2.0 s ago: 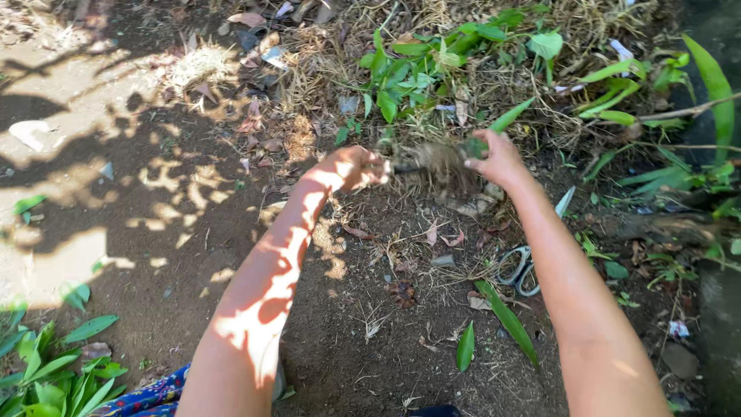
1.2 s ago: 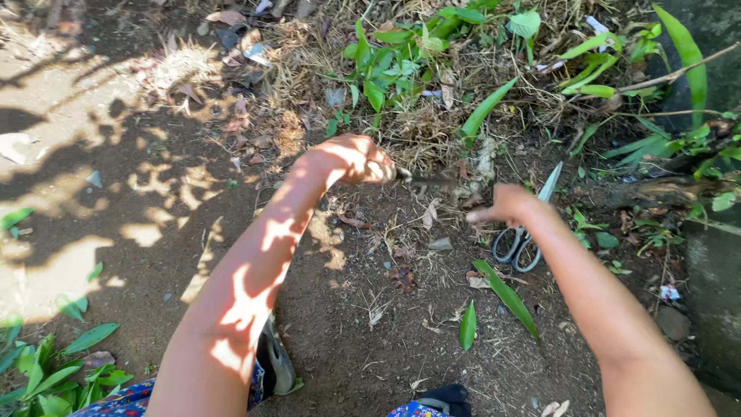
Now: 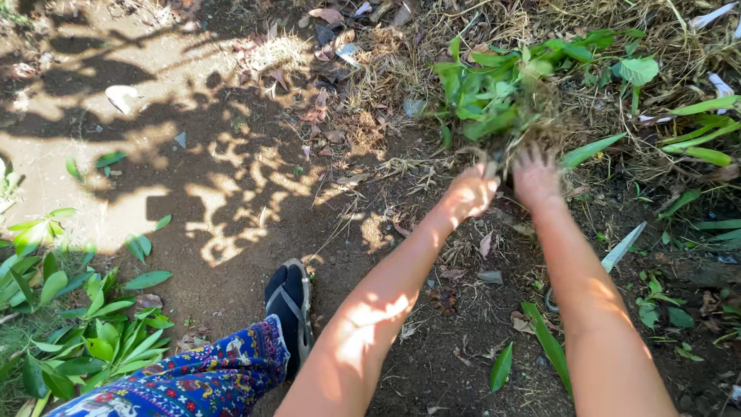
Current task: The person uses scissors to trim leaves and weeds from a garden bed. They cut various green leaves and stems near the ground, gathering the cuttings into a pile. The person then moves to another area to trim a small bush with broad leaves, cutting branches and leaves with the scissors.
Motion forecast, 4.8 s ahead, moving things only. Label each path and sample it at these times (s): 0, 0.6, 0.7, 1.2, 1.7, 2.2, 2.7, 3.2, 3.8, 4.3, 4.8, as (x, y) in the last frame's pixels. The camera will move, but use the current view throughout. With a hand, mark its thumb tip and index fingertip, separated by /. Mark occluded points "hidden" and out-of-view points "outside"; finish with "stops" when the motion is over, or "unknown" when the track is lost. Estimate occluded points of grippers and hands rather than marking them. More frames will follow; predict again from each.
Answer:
wooden-handled knife: (498, 162) (486, 187) (509, 162) (552, 184) (580, 141) (620, 189) (627, 178) (611, 130) (614, 175) (626, 170) (581, 106)
clump of dry grass: (527, 125) (514, 130) (544, 103) (506, 120) stops
bunch of leafy green weeds: (480, 95) (474, 94) (491, 96) (468, 77) stops
long dry stick: outside outside outside outside outside outside hidden hidden hidden (630, 150) (573, 13)
tangle of green shoots and debris: (700, 130) (700, 130) (700, 130) (700, 130) (712, 120) (697, 124) (684, 129) (683, 121) (683, 121) (663, 134) (622, 58)
left hand: (481, 167)/(487, 174) (493, 214)/(483, 206) (518, 185)/(508, 172) (521, 194)/(533, 190) (563, 149)/(562, 142) (595, 200)/(588, 189) (614, 194)/(609, 185) (608, 159)/(600, 148) (583, 202)/(584, 184) (623, 183)/(615, 170) (566, 123)/(560, 111)
right hand: (524, 171)/(512, 150) (497, 172)/(509, 147) (525, 140)/(534, 121) (630, 184)/(640, 191) (601, 133)/(616, 117) (653, 185)/(647, 184) (629, 194)/(636, 196) (645, 213)/(643, 208) (668, 215)/(691, 209) (660, 163)/(661, 173) (613, 81)/(622, 75)

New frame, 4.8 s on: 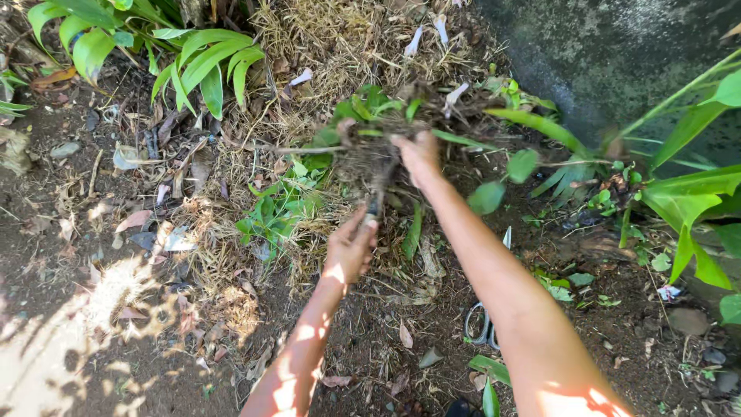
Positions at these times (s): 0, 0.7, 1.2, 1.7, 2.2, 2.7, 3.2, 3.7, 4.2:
wooden-handled knife: (376, 197) (445, 203) (407, 197) (398, 201) (343, 176) (403, 236) (284, 172) (428, 198) (337, 154)
long dry stick: (301, 149) (289, 193) (289, 193) (289, 193) (289, 193) (289, 193) hidden hidden hidden
tangle of green shoots and debris: (380, 125) (382, 120) (374, 108) (393, 108) (376, 114) stops
stalk with long narrow leaves: (570, 176) (570, 176) (570, 176) (570, 176) (570, 176) (570, 176) (402, 168) (390, 164) (355, 144)
left hand: (373, 225)/(366, 206) (437, 227)/(431, 209) (402, 217)/(402, 208) (382, 228)/(375, 211) (319, 229)/(322, 199) (377, 263)/(382, 240) (279, 188)/(275, 186) (394, 220)/(409, 200) (325, 180)/(328, 157)
right hand: (391, 139)/(394, 127) (473, 140)/(500, 120) (423, 134)/(421, 123) (513, 172)/(532, 164) (382, 159)/(387, 169) (448, 83)/(435, 100) (509, 158)/(545, 140) (535, 178)/(550, 176) (438, 184)/(442, 182)

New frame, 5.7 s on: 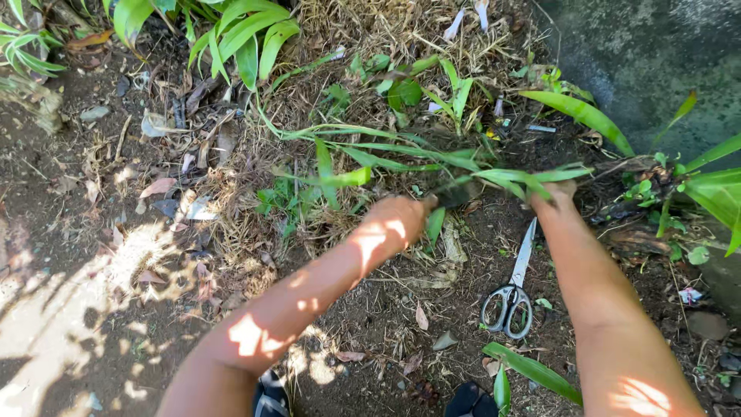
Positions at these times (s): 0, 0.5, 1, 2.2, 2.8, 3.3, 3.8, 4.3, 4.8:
wooden-handled knife: (449, 193) (419, 169) (417, 177) (440, 225) (439, 219) (439, 214) (432, 213) (425, 211) (371, 142)
stalk with long narrow leaves: (405, 156) (387, 149) (381, 152) (368, 162) (368, 162) (368, 162) (368, 162) (368, 162) (366, 138)
thin stem with green leaves: hidden hidden hidden (538, 179) (522, 187) (524, 182) (519, 199) (522, 181) (515, 154)
left hand: (410, 212)/(424, 198) (396, 182)/(391, 165) (400, 195)/(408, 187) (414, 226)/(411, 225) (403, 239)/(412, 216) (393, 251)/(423, 220) (401, 248)/(419, 208) (402, 232)/(407, 212) (373, 162)/(370, 152)
right hand: (522, 179)/(536, 180) (514, 152)/(531, 138) (458, 133)/(467, 128) (477, 192)/(484, 186) (482, 197)/(469, 190) (460, 198)/(465, 201) (484, 180)/(489, 186) (492, 135)/(495, 140) (500, 110)/(504, 116)

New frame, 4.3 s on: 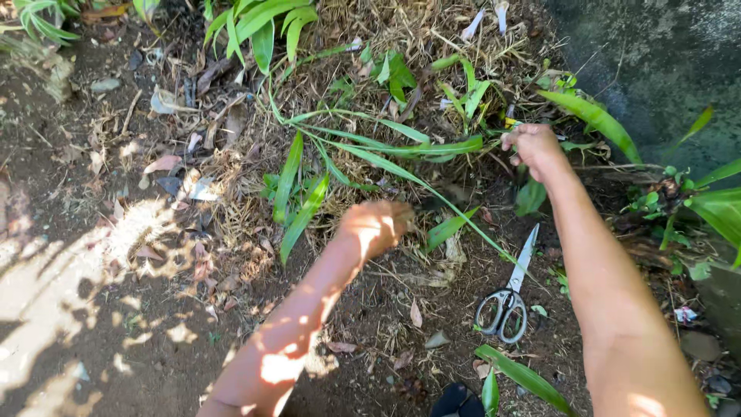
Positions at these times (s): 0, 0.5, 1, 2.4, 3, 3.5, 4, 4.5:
wooden-handled knife: (431, 204) (385, 127) (461, 152) (447, 173) (490, 190) (488, 183) (427, 87) (342, 27)
grey-handled scissors: (512, 292) (512, 292) (512, 292) (512, 292) (510, 285) (496, 214) (444, 123) (324, 18)
stalk with long narrow leaves: (376, 151) (378, 126) (379, 126) (360, 134) (352, 130) stops
thin stem with green leaves: (529, 185) (526, 157) (523, 121) (481, 79) stops
left hand: (405, 222)/(412, 203) (385, 148)/(382, 138) (437, 179)/(441, 165) (439, 190)/(437, 198) (481, 226)/(474, 228) (479, 221)/(468, 209) (437, 133)/(437, 132) (360, 103)/(360, 99)
right hand: (505, 136)/(507, 142) (516, 111)/(519, 117) (515, 62)/(517, 72) (525, 231)/(526, 224) (514, 229)/(521, 224) (534, 147)/(534, 149) (474, 110)/(468, 112) (404, 81)/(402, 78)

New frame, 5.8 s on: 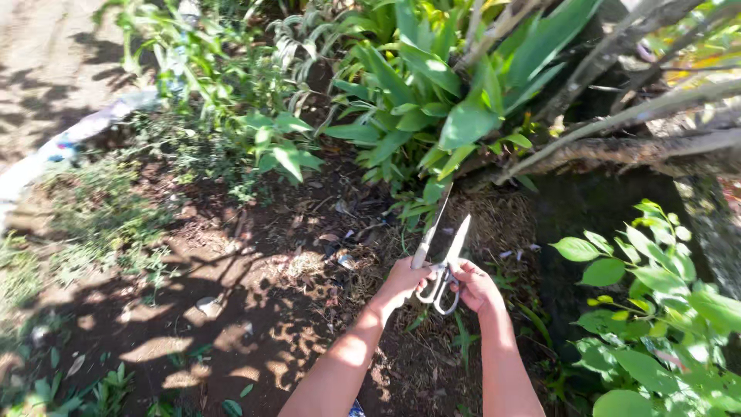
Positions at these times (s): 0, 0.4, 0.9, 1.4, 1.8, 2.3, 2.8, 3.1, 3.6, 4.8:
wooden-handled knife: (432, 229) (374, 202) (303, 249) (212, 383) outside outside outside outside outside hidden
grey-handled scissors: (448, 265) (401, 236) (344, 257) (258, 362) outside outside outside outside outside outside
left hand: (434, 273)/(431, 273) (386, 243)/(383, 241) (336, 270)/(336, 271) (255, 380)/(258, 381) outside outside outside outside outside outside
right hand: (453, 269)/(451, 264) (408, 234)/(406, 232) (348, 257)/(345, 254) (257, 363)/(253, 358) outside outside outside outside outside outside

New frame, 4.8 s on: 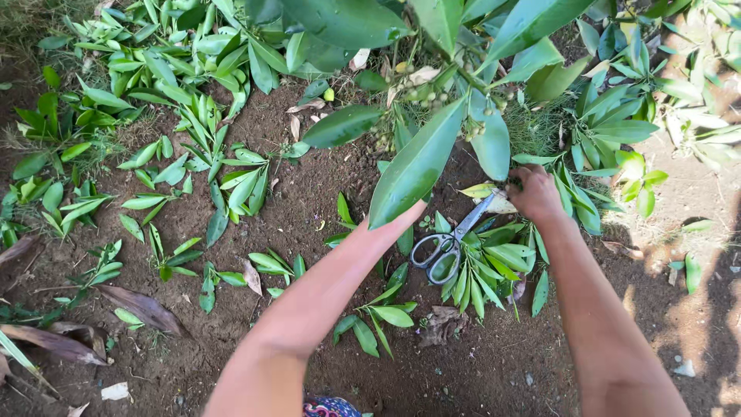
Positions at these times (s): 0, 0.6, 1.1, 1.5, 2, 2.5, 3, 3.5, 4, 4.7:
wooden-handled knife: hidden (436, 159) (456, 145) (464, 169) (466, 184) (464, 176) (445, 168) (480, 209) (500, 199) (517, 219)
small tuft of dry weeds: (515, 182) (491, 134) (467, 123) (488, 126) (464, 120) (467, 123) hidden hidden hidden hidden
sprig of broad green leaves: (575, 199) (575, 199) (575, 199) (575, 199) (575, 199) (575, 199) (568, 193) (570, 201) (648, 199) (693, 214)
left hand: (424, 180)/(421, 170) (436, 174)/(434, 178) (429, 185)/(427, 187) (435, 209)/(434, 187) (453, 213)/(448, 189) (457, 203)/(448, 181) (422, 189)/(414, 188) (460, 218)/(455, 216) (466, 219)/(473, 200) (495, 246)/(501, 221)
right hand: (507, 190)/(512, 172) (490, 137)/(481, 125) (480, 136)/(478, 125) (495, 134)/(494, 133) (472, 129)/(470, 117) (467, 128)/(467, 129) (594, 165)/(591, 158) (556, 157)/(552, 148) (601, 225)/(598, 207) (523, 202)/(531, 206)

